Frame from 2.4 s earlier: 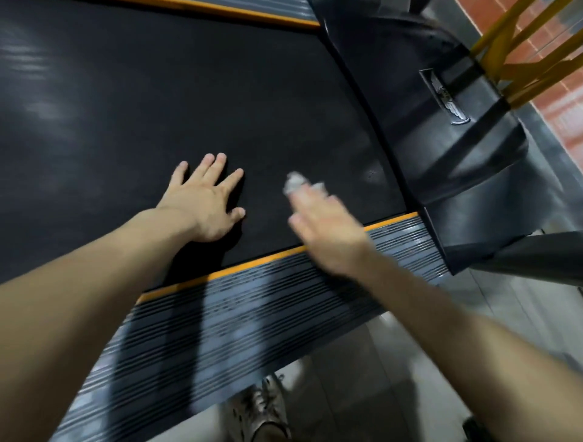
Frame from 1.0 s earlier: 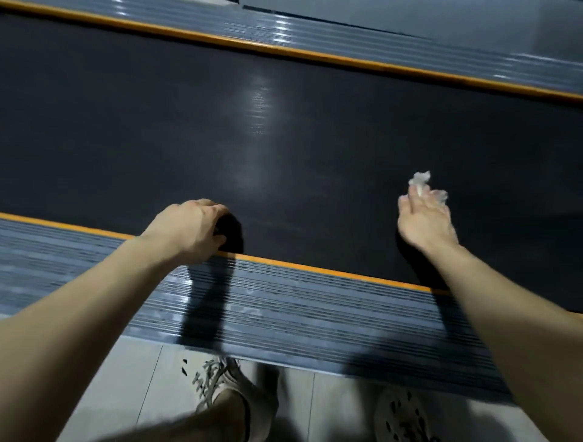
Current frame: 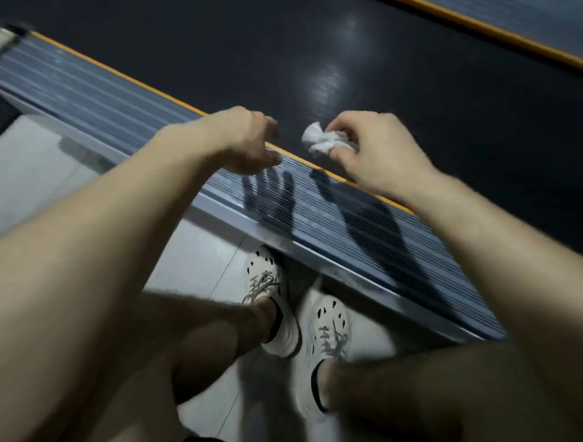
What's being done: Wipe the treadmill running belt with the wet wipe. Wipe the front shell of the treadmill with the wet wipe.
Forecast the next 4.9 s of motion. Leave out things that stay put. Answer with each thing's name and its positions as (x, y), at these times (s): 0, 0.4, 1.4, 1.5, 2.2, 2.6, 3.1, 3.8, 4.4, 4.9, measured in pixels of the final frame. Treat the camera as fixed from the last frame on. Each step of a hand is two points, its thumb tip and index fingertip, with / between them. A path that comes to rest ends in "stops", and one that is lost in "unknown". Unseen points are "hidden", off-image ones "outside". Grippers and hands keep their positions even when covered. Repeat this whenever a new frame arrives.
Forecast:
crumpled white wet wipe: (324, 139) (266, 108) (56, 3) outside outside outside outside outside outside outside
left hand: (281, 160)/(275, 138) (198, 112)/(195, 101) (2, 5)/outside outside outside outside outside outside outside outside
right hand: (333, 150)/(327, 137) (280, 125)/(276, 117) (71, 19)/(61, 5) outside outside outside outside outside outside outside

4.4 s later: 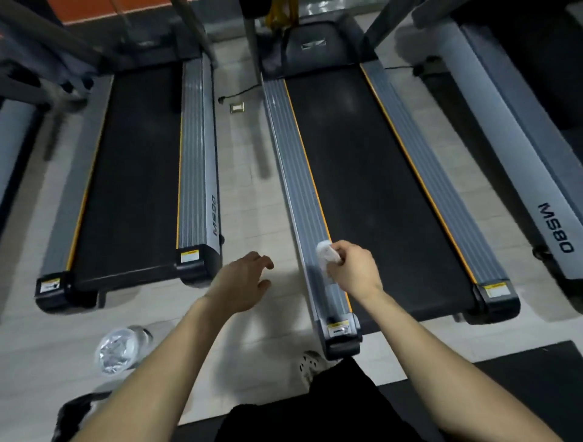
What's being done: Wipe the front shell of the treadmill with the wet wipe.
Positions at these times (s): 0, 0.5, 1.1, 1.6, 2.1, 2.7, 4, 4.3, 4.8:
crumpled white wet wipe: (327, 254) (316, 224) (322, 201) (328, 207) (335, 219) (334, 213) (371, 229) (337, 204) (330, 195)
left hand: (269, 280)/(270, 265) (248, 212)/(257, 201) (276, 174)/(284, 172) (302, 186)/(309, 186) (310, 194)/(318, 192) stops
right hand: (334, 265)/(327, 258) (319, 234)/(320, 233) (322, 224)/(322, 213) (323, 218)/(328, 212) (332, 223)/(334, 222) (335, 215)/(330, 214) (369, 233)/(372, 232) (338, 207)/(340, 205) (332, 197)/(330, 197)

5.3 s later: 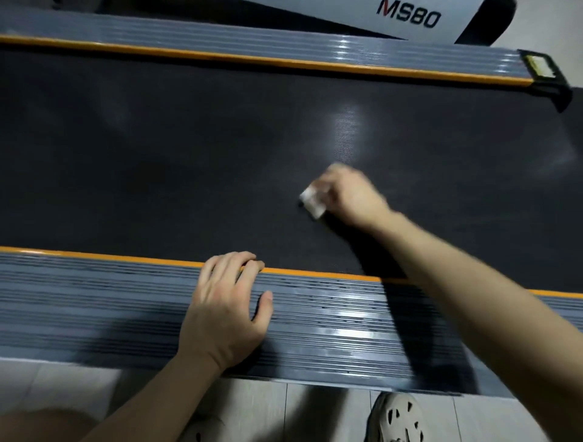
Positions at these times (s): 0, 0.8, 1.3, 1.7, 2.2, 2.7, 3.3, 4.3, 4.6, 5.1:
crumpled white wet wipe: (313, 200) (303, 255) (307, 252) (384, 203) (354, 186) (312, 184) (245, 231) (198, 251) (272, 160) (222, 166)
left hand: (264, 293)/(258, 271) (262, 291)/(257, 270) (261, 289)/(255, 270) (263, 290)/(258, 271) (267, 289)/(262, 272) (226, 300)/(218, 234) (193, 261)/(187, 233) (193, 257)/(185, 232) (161, 263)/(158, 212) (117, 244)/(117, 221)
right hand: (322, 195)/(319, 196) (316, 247)/(303, 242) (321, 245)/(309, 237) (403, 204)/(397, 203) (371, 190)/(364, 191) (325, 187)/(325, 186) (259, 221)/(252, 218) (208, 244)/(197, 241) (283, 159)/(283, 158) (234, 163)/(230, 163)

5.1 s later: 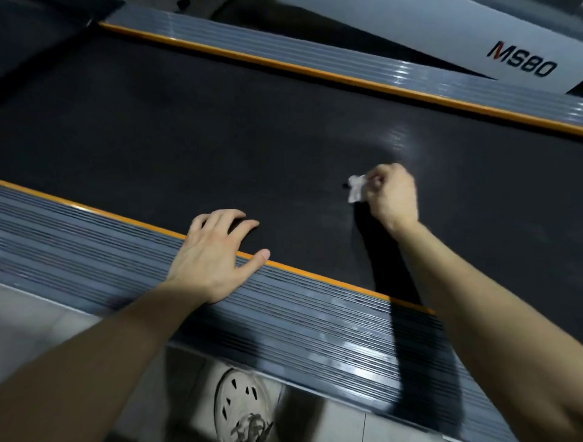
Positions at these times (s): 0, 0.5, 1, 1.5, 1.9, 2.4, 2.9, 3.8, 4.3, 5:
crumpled white wet wipe: (357, 188) (308, 219) (245, 247) (252, 243) (290, 185) (293, 211) (241, 241) (233, 195) (281, 202) (165, 213)
left hand: (265, 248)/(254, 223) (260, 244)/(254, 221) (231, 231)/(226, 215) (217, 230)/(213, 215) (213, 234)/(210, 217) (215, 231)/(212, 218) (209, 228)/(214, 219) (127, 215)/(132, 202) (128, 214)/(132, 202) (126, 221)/(132, 204)
right hand: (372, 187)/(365, 186) (319, 215)/(315, 212) (262, 252)/(248, 249) (258, 239)/(245, 235) (294, 174)/(298, 181) (306, 208)/(301, 202) (257, 240)/(246, 233) (244, 195)/(237, 186) (291, 200)/(292, 197) (172, 212)/(164, 206)

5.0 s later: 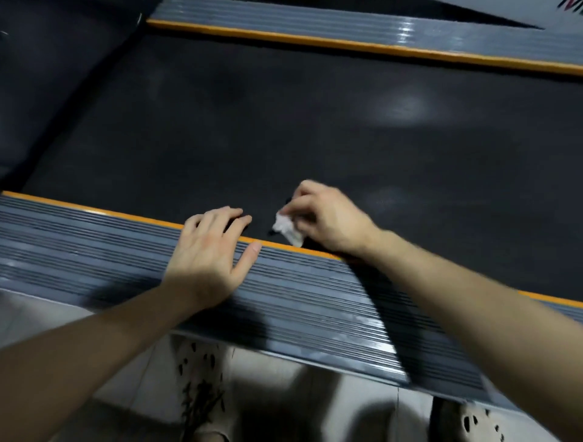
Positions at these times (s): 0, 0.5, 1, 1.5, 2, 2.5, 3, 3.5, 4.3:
crumpled white wet wipe: (288, 228) (281, 220) (322, 163) (249, 189) (162, 215) (141, 197) (155, 133) (88, 181) (89, 170)
left hand: (254, 242)/(245, 221) (247, 237)/(246, 219) (188, 212)/(185, 198) (184, 211)/(184, 197) (109, 203)/(110, 190) (89, 201)/(81, 190) (55, 214)/(46, 199) (53, 216)/(45, 201) (68, 178)/(65, 151)
right hand: (297, 226)/(284, 221) (285, 212)/(284, 210) (331, 162)/(327, 163) (260, 184)/(252, 181) (170, 217)/(159, 215) (136, 188)/(134, 187) (149, 132)/(163, 135) (82, 172)/(90, 174) (110, 232)/(117, 226)

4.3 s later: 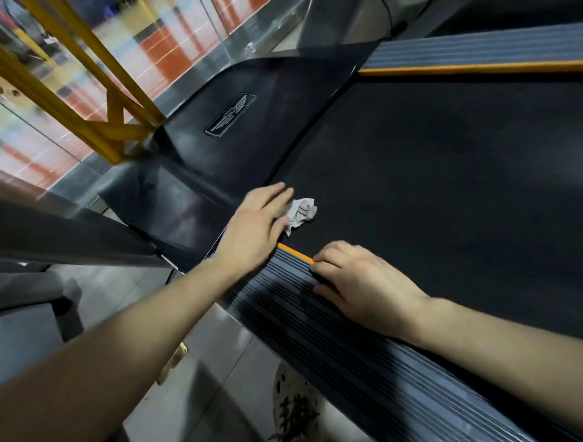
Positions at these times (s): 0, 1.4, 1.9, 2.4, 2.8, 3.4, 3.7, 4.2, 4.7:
crumpled white wet wipe: (301, 213) (279, 225) (276, 211) (281, 208) (299, 230) (419, 290) (506, 355) outside outside
left hand: (285, 219)/(287, 194) (260, 229)/(273, 229) (262, 211)/(273, 210) (277, 204)/(278, 206) (297, 229)/(300, 225) (397, 268)/(417, 272) (468, 327)/(485, 310) (447, 397)/(429, 358) (344, 432)/(357, 382)
right hand: (317, 285)/(319, 276) (320, 280)/(324, 279) (322, 283)/(325, 279) (318, 285)/(322, 277) (321, 284)/(322, 277) outside/(580, 426) outside outside outside

